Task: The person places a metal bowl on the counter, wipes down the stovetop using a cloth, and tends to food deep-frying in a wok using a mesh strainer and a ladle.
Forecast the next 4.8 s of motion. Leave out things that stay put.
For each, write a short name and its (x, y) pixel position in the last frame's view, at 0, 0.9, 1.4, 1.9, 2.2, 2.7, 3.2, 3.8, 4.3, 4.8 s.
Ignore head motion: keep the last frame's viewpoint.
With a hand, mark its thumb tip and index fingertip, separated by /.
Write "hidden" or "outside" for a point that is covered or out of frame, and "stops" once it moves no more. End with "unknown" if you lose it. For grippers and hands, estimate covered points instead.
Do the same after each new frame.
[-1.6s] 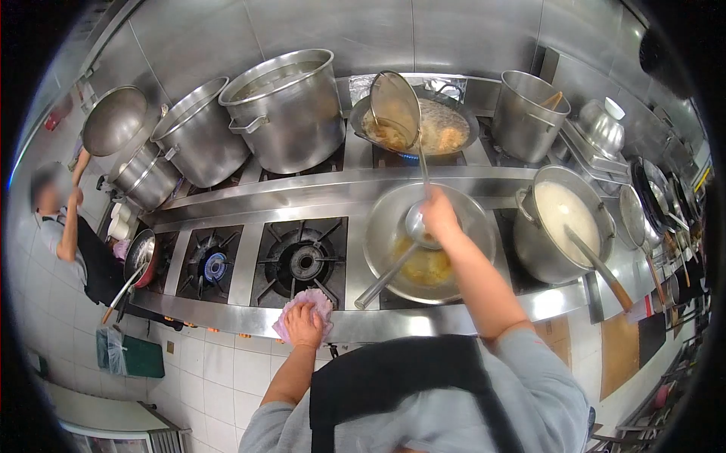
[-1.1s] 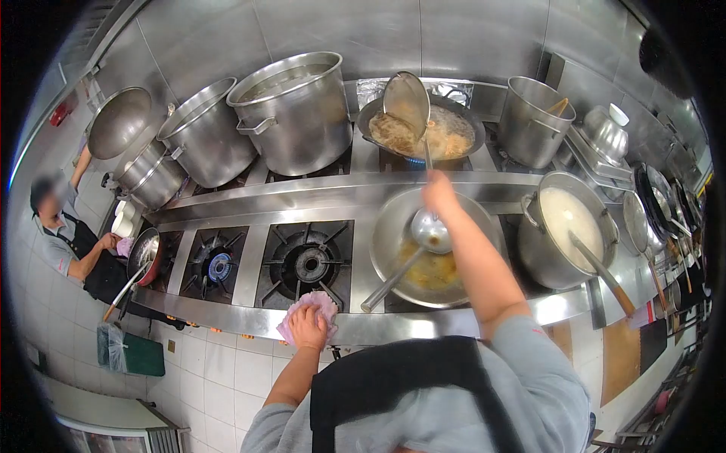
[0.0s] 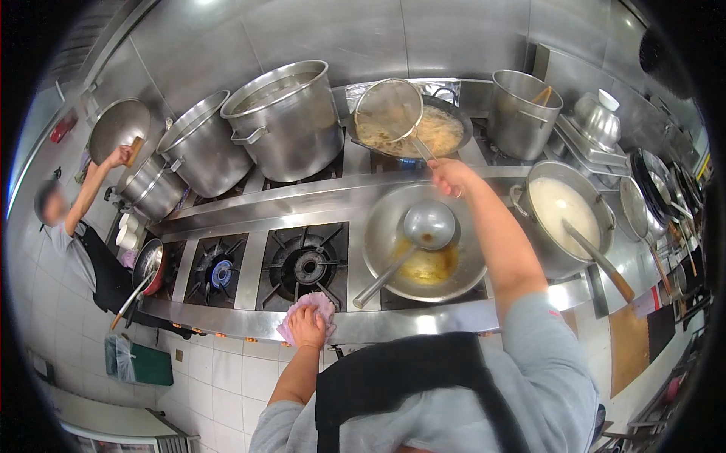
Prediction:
mesh strainer: (389, 111) (416, 113) (456, 108) (474, 136) (432, 223) (441, 198) (479, 131) (423, 92) (417, 110) (412, 121)
left hand: (320, 313)/(315, 304) (336, 289)/(339, 289) (393, 260)/(407, 270) (368, 323)/(370, 303) (366, 330)/(368, 309) (371, 319)/(378, 310) (360, 280)/(367, 290) (321, 305)/(300, 291) stops
right hand: (436, 173)/(430, 160) (480, 187)/(471, 173) (498, 202)/(492, 184) (532, 298)/(531, 276) (517, 337)/(513, 317) (513, 336)/(511, 315) (515, 292)/(511, 273) (480, 162)/(477, 146) (473, 159)/(467, 145) (473, 172)/(464, 154)

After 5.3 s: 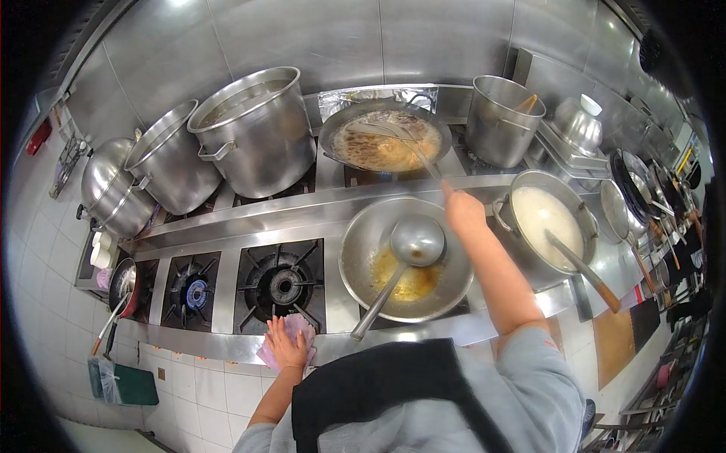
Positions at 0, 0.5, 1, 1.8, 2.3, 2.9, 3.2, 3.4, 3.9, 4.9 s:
mesh strainer: (381, 137) (376, 140) (408, 103) (413, 97) (385, 102) (363, 112) (359, 120) (357, 124) (400, 116) (457, 134)
right hand: (455, 200)/(446, 180) (461, 213)/(450, 191) (464, 187)/(463, 167) (439, 169)/(441, 154) (416, 162)/(413, 153) (401, 176)/(397, 163) (401, 177)/(398, 166) (403, 177)/(401, 167) (447, 198)/(443, 180) (510, 309)/(507, 281)

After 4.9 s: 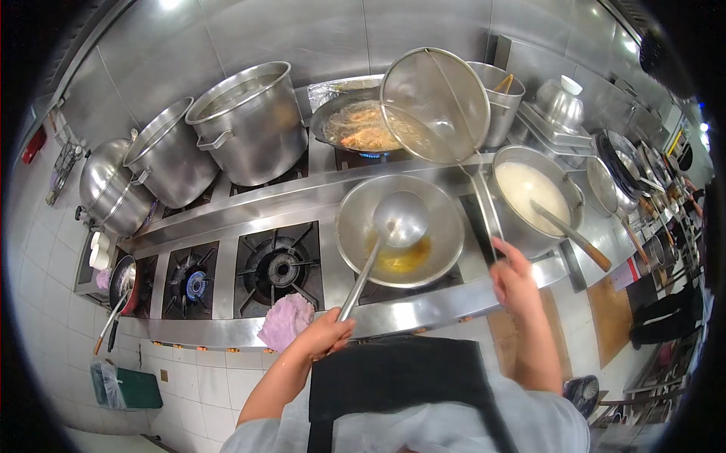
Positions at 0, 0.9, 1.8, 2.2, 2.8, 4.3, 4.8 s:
mesh strainer: (434, 106) (422, 172) (398, 84) (353, 105) (352, 108) (412, 206) (433, 116)
steel ladle: (396, 226) (385, 233) (404, 220) (404, 220) (404, 220) (396, 235) (407, 237)
left hand: (355, 318)/(351, 322) (343, 320)/(343, 324) (304, 318)/(287, 305) (290, 312)/(286, 307) (290, 312)/(286, 307) (341, 337)/(332, 328) (357, 282)/(370, 295)
right hand: (499, 263)/(493, 239) (498, 313)/(492, 295) (466, 200)/(459, 181) (431, 191)/(422, 173) (407, 180)/(402, 169) (510, 321)/(504, 300) (493, 274)/(488, 251)

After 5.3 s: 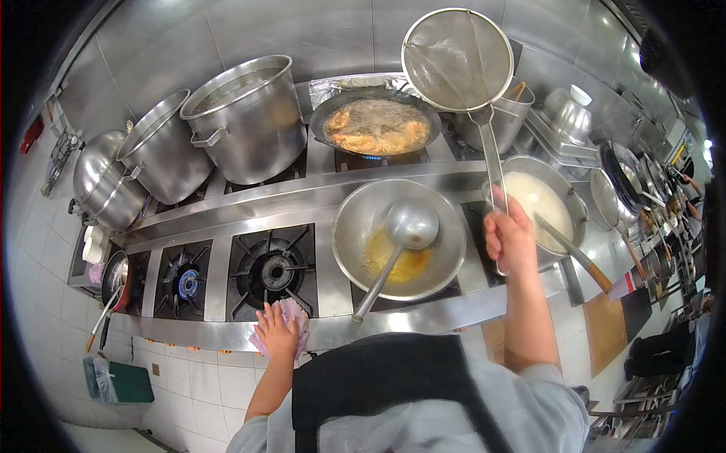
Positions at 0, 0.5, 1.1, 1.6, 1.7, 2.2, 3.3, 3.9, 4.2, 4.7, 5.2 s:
mesh strainer: (457, 61) (415, 86) (420, 85) (416, 87) (418, 93) (418, 110) (396, 79) (403, 70) (394, 75) (370, 99) (372, 103)
right hand: (496, 211)/(492, 188) (448, 172)/(450, 158) (437, 172)/(437, 158) (444, 172)/(444, 157) (444, 171)/(445, 158) (439, 162)/(438, 155) (425, 159)/(425, 147) (432, 169)/(435, 150) (432, 180)/(432, 162) (435, 199)/(432, 179) (432, 195)/(431, 176)

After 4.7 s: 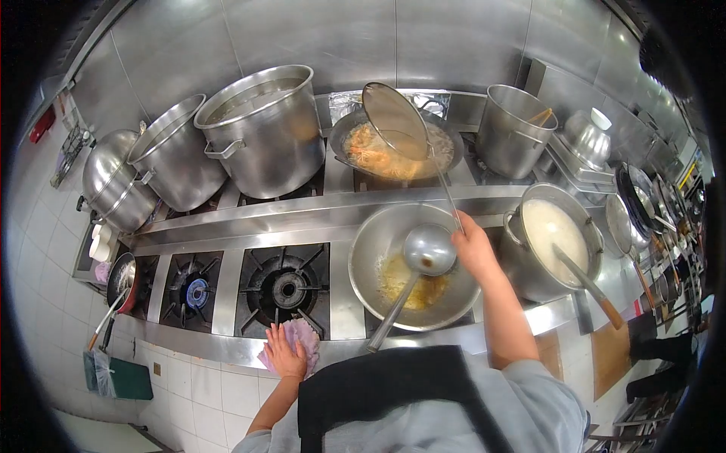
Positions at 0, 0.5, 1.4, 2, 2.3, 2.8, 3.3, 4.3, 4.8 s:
mesh strainer: (396, 121) (398, 126) (421, 107) (424, 139) (426, 146) (433, 125) (406, 112) (389, 133) (397, 133)
right hand: (458, 231)/(456, 210) (455, 226)/(454, 205) (470, 221)/(470, 199) (476, 206)/(472, 196) (490, 200)/(484, 193) (497, 213)/(487, 199) (476, 208)/(465, 190) (451, 234)/(444, 217) (451, 234)/(451, 212)

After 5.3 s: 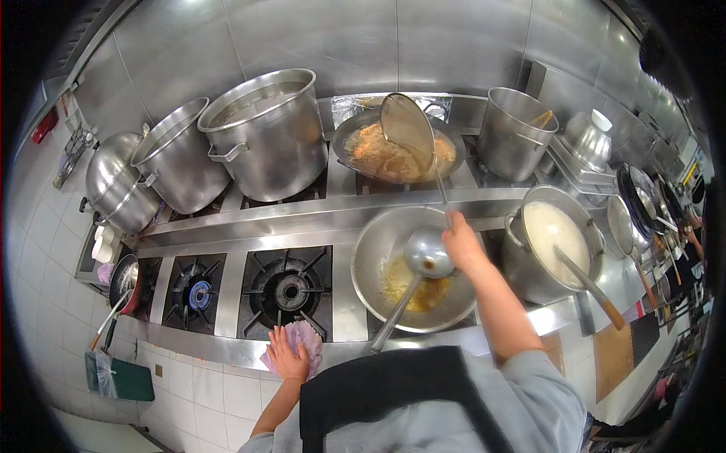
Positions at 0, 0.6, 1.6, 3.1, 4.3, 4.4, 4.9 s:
mesh strainer: (407, 134) (412, 135) (389, 111) (425, 95) (387, 107) (382, 110) (387, 87)
right hand: (446, 230)/(451, 211) (432, 212)/(434, 198) (417, 204)/(415, 186) (437, 184)/(441, 166) (402, 179)/(403, 165) (400, 185)/(402, 169) (408, 188)/(412, 171)

